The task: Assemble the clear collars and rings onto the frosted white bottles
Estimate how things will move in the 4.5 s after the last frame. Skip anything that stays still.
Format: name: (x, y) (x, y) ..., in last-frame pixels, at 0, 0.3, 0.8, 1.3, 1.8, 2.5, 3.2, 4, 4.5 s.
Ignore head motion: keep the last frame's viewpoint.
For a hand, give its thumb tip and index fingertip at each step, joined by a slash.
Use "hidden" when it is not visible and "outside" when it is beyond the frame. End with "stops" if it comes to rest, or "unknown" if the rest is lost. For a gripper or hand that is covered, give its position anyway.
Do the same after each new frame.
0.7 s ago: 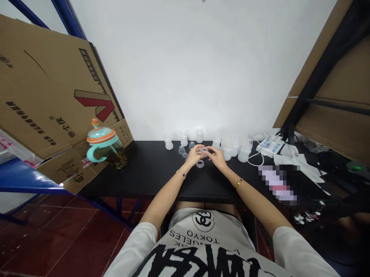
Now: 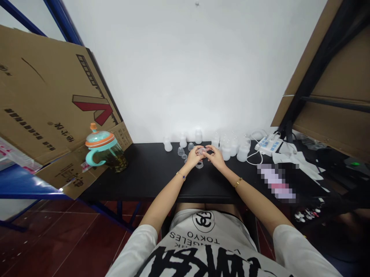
left hand: (206, 155)/(204, 148) (205, 156)/(204, 147) (206, 157)/(204, 149) (203, 158)/(203, 148) (203, 156)/(204, 150) (205, 156)/(205, 149) (207, 152)/(203, 148) (206, 153)/(201, 141) (171, 141)/(168, 137)

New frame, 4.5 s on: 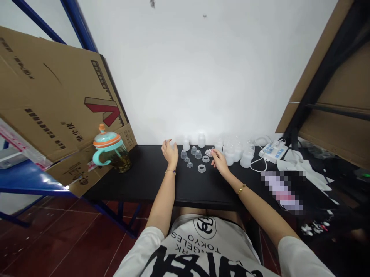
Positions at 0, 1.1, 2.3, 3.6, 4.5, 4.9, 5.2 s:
frosted white bottle: (171, 145) (169, 146) (194, 148) (197, 149) stops
left hand: (175, 143)/(172, 140) (174, 147)/(164, 141) (190, 144)/(193, 144) (201, 151)/(196, 144) (201, 149)/(198, 147) (203, 153)/(198, 146) (203, 155)/(199, 147)

